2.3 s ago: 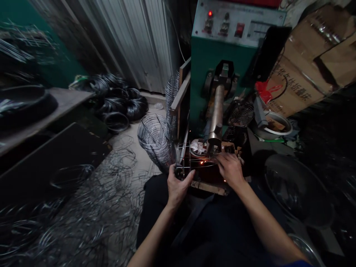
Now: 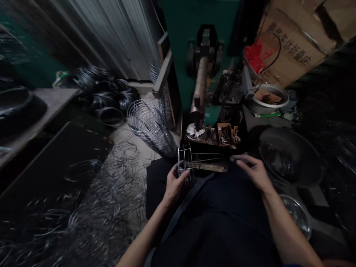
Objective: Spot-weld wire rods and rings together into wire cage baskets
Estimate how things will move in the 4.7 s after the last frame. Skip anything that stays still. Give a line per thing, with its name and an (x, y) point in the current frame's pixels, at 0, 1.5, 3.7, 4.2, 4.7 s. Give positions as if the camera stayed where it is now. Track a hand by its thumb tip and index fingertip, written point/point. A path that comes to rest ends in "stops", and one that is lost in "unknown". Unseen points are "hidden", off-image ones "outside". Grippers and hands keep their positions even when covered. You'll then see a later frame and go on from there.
wire cage basket: (196, 164) (181, 140) hidden hidden hidden
wire cage basket: hidden hidden (145, 113) (171, 135) (197, 157)
left hand: (189, 170)/(184, 162) (176, 150)/(170, 142) (163, 115)/(154, 122) unknown
right hand: (237, 161)/(233, 157) (200, 137)/(194, 135) (287, 167)/(287, 166) (270, 161)/(273, 161) unknown

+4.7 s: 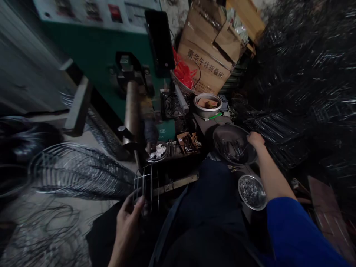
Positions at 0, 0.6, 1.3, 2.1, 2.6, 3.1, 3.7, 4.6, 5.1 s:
wire cage basket: (153, 187) (154, 187) (154, 176) (152, 164) (152, 161) (152, 159) (155, 160) (145, 174) (140, 183)
thin wire rod: hidden (178, 161) (164, 165) (159, 161) (158, 156) (158, 155) (160, 153) hidden hidden
thin wire rod: hidden hidden hidden hidden hidden hidden hidden (228, 148) (232, 138)
left hand: (144, 198)/(140, 195) (138, 200)/(134, 188) (142, 188)/(134, 180) (138, 172)/(132, 167) (137, 166)/(133, 161) (138, 165)/(133, 160) (138, 163)/(135, 159) unknown

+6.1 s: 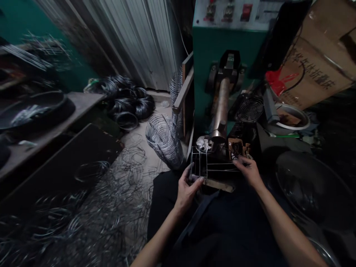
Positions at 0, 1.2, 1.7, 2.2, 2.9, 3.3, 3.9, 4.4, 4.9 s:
wire cage basket: (209, 166) (213, 157) (214, 157) (215, 165) (210, 198) (201, 187) (212, 161) (214, 160) (214, 159)
thin wire rod: (219, 165) (222, 153) (223, 152) (225, 160) hidden hidden hidden hidden hidden
left hand: (202, 178)/(194, 164) (208, 168)/(198, 156) (209, 166)/(200, 154) (209, 178)/(201, 165) (185, 201)/(191, 178) (190, 193)/(189, 187) (205, 166)/(197, 155) (209, 161)/(199, 152) (210, 158)/(200, 150)
right hand: (233, 161)/(244, 169) (235, 151)/(245, 158) (236, 149)/(246, 156) (244, 162)/(246, 169) (229, 188)/(224, 182) (229, 182)/(227, 179) (232, 155)/(243, 160) (232, 150)/(243, 155) (232, 148)/(243, 153)

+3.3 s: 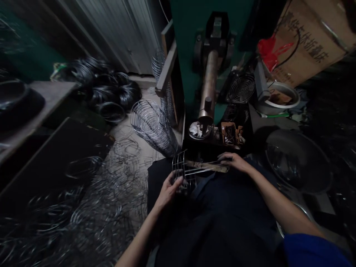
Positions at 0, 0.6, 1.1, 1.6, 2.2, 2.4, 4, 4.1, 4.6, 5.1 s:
wire cage basket: (194, 171) (202, 145) (205, 143) (205, 143) (205, 142) (205, 143) (220, 190) (212, 191) (211, 192) (208, 186)
left hand: (183, 178)/(182, 172) (195, 150)/(187, 141) (198, 145)/(189, 137) (199, 142)/(190, 135) (197, 148)/(192, 140) (197, 148)/(191, 141) (196, 195)/(195, 193) (194, 181)/(193, 174) (202, 159)/(205, 156) (193, 146)/(193, 148)
right hand: (221, 163)/(219, 161) (221, 137)/(233, 142) (222, 132)/(233, 137) (222, 130)/(234, 135) (228, 135)/(229, 139) (225, 136)/(227, 141) (234, 155)/(229, 157) (222, 159)/(221, 164) (224, 160)/(219, 157) (214, 145)/(210, 145)

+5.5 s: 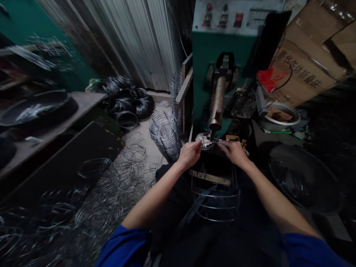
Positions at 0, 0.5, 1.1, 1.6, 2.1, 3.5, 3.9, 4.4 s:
wire cage basket: (215, 185) (216, 186) (216, 185) (215, 187) (218, 168) (206, 165) (206, 163) (201, 155)
left hand: (201, 146)/(201, 149) (201, 145)/(201, 148) (201, 146)/(201, 149) (202, 146)/(202, 149) (196, 172)/(201, 175) (202, 183)/(192, 180) (201, 184)/(191, 181) (199, 174)/(188, 171)
right hand: (219, 145)/(216, 146) (219, 143)/(216, 145) (219, 144)/(215, 143) (219, 143)/(217, 144) (238, 152)/(235, 159) unknown

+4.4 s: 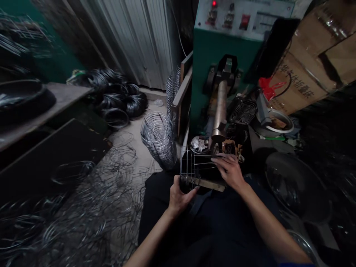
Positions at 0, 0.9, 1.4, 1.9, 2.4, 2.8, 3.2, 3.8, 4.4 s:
wire cage basket: (199, 165) (197, 158) (201, 165) (209, 215) (207, 210) (206, 192) (201, 178) (197, 161) (195, 156)
left hand: (196, 186)/(185, 183) (193, 175)/(182, 172) (191, 184)/(179, 171) (196, 241)/(194, 222) (203, 218)/(199, 213) (203, 207)/(193, 200) (199, 193)/(187, 184) (197, 174)/(186, 165) (194, 168)/(182, 160)
right hand: (216, 164)/(211, 160) (217, 152)/(216, 152) (251, 167)/(250, 168) (287, 255)/(284, 255) (297, 255)/(299, 260) (261, 192)/(257, 189) (223, 179)/(217, 176) (217, 161)/(211, 158) (214, 156)/(209, 154)

